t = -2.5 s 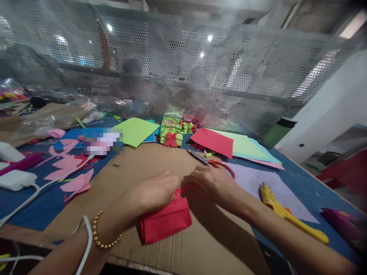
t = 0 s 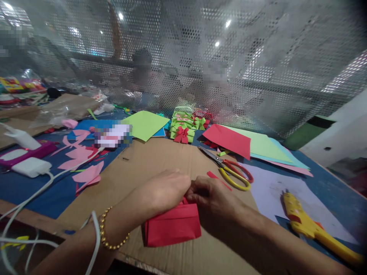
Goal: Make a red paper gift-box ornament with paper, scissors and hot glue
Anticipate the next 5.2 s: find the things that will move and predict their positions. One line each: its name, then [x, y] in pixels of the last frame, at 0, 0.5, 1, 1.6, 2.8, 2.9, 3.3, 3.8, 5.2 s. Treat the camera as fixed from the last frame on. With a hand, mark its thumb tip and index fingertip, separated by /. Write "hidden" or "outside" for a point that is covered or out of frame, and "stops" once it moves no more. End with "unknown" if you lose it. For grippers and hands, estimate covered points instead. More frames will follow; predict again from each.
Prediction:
red paper handle strip: [185, 200] [184, 200] hidden hidden hidden hidden [177, 202] [176, 202] [174, 197]
left hand: [184, 191]/[182, 197] [184, 191]/[181, 195] [182, 191]/[181, 196] [185, 192]/[182, 195] [183, 194]/[181, 195] [184, 196]/[179, 196] [184, 190]/[180, 195] [181, 189]/[178, 196] [143, 228]/[149, 213]
right hand: [191, 197]/[189, 199] [189, 197]/[187, 198] [187, 197]/[188, 198] [186, 197]/[188, 197] [196, 205]/[183, 207] [196, 207]/[184, 211] [197, 204]/[198, 215] [193, 205]/[185, 212] [189, 221]/[195, 228]

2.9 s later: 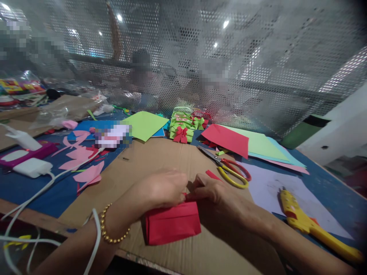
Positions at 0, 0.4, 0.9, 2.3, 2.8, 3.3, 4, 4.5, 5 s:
folded red paper box: [173, 222] [173, 220] [173, 220] [167, 218] [203, 167] [209, 152] [214, 166] [221, 176] [234, 198]
red paper handle strip: hidden [177, 200] [175, 200] [174, 195] [206, 148] [211, 136] hidden hidden hidden
left hand: [183, 194]/[178, 194] [183, 188]/[179, 193] [181, 187]/[177, 195] [143, 225]/[149, 211] [191, 167]/[187, 159] [197, 153]/[192, 149] [204, 160]/[199, 156] [206, 170]/[202, 167] [217, 183]/[210, 184]
right hand: [196, 205]/[184, 208] [196, 202]/[197, 212] [192, 203]/[184, 209] [188, 218]/[194, 224] [228, 176]/[231, 174] [231, 164]/[230, 161] [252, 151]/[241, 155] [256, 153]/[233, 159] [240, 187]/[226, 189]

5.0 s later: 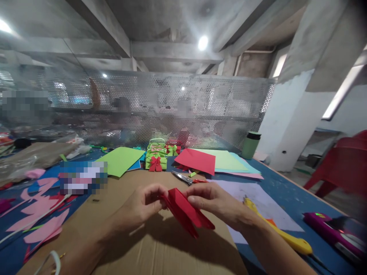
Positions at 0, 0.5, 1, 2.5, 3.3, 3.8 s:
folded red paper box: [186, 211] [189, 221] [190, 229] [176, 202] [172, 193] [172, 197]
left hand: [172, 201]/[169, 203] [172, 212]/[176, 202] [175, 228]/[186, 222] [171, 201]/[175, 197] [169, 194]/[172, 188] [167, 187]/[174, 192]
right hand: [186, 199]/[180, 204] [182, 195]/[176, 202] [184, 199]/[177, 199] [180, 201]/[175, 183] [185, 191]/[179, 191] [183, 196]/[181, 202]

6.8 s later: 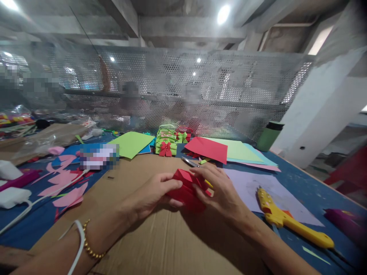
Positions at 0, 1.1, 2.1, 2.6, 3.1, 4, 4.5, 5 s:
folded red paper box: [187, 191] [187, 197] [186, 197] [185, 196] [184, 197] [184, 201] stops
left hand: [185, 183]/[189, 182] [186, 185]/[182, 195] [183, 181]/[185, 186] [183, 183]/[186, 186] [179, 190]/[184, 189] [181, 190]/[184, 190] [182, 187]/[185, 188] [183, 179]/[186, 191]
right hand: [195, 182]/[188, 173] [194, 187]/[190, 183] [195, 184]/[190, 185] [193, 188]/[188, 183] [192, 190]/[185, 184] [192, 187]/[183, 187] [190, 192]/[183, 194] [190, 193]/[183, 195]

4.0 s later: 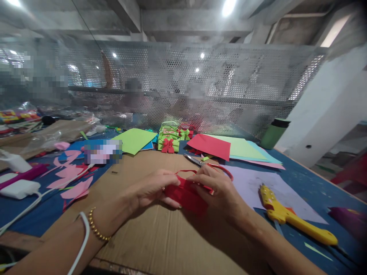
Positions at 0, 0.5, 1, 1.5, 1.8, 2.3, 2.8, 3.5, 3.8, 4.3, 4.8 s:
folded red paper box: [186, 196] [186, 196] [185, 196] [182, 177] [182, 177] [189, 172] [190, 175] [191, 176] [190, 175] [184, 173] [182, 176]
red paper handle strip: [186, 170] [187, 170] [188, 169] [184, 154] [185, 153] [191, 154] [191, 166] [193, 171] [193, 169] [186, 152] [185, 154]
left hand: [184, 185]/[187, 185] [185, 182]/[187, 183] [186, 175]/[189, 186] [177, 162]/[181, 164] [176, 160]/[179, 163] [181, 162]/[186, 158] [184, 170]/[185, 162] [187, 177]/[187, 173] [186, 173]/[187, 170] [179, 166]/[185, 168] [180, 166]/[184, 174]
right hand: [195, 183]/[185, 183] [193, 187]/[186, 189] [193, 188]/[186, 190] [201, 173]/[194, 165] [199, 176]/[191, 172] [203, 164]/[193, 160] [198, 174]/[193, 171] [195, 180]/[193, 173] [197, 173]/[193, 172] [199, 170]/[191, 164] [198, 169]/[192, 176]

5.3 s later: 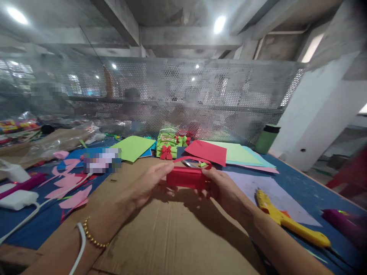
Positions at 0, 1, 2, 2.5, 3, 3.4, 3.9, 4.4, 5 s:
folded red paper box: [187, 178] [186, 182] [174, 172] [183, 181] [183, 181] [186, 171] [183, 173] [182, 175] [185, 172]
red paper handle strip: [190, 158] [192, 161] [175, 150] [186, 158] [184, 160] hidden hidden hidden hidden
left hand: [176, 163]/[182, 168] [177, 171]/[177, 162] [168, 164]/[173, 163] [176, 172]/[182, 175] [178, 169]/[180, 173] [183, 177]/[176, 155] [184, 177]/[174, 153] [185, 179]/[173, 149] [174, 165]/[176, 149]
right hand: [199, 170]/[196, 178] [197, 173]/[193, 179] [191, 182]/[195, 159] [189, 189]/[198, 155] [188, 190]/[190, 172] [189, 178]/[192, 175] [186, 184]/[190, 181] [186, 186]/[187, 179] [192, 185]/[187, 173]

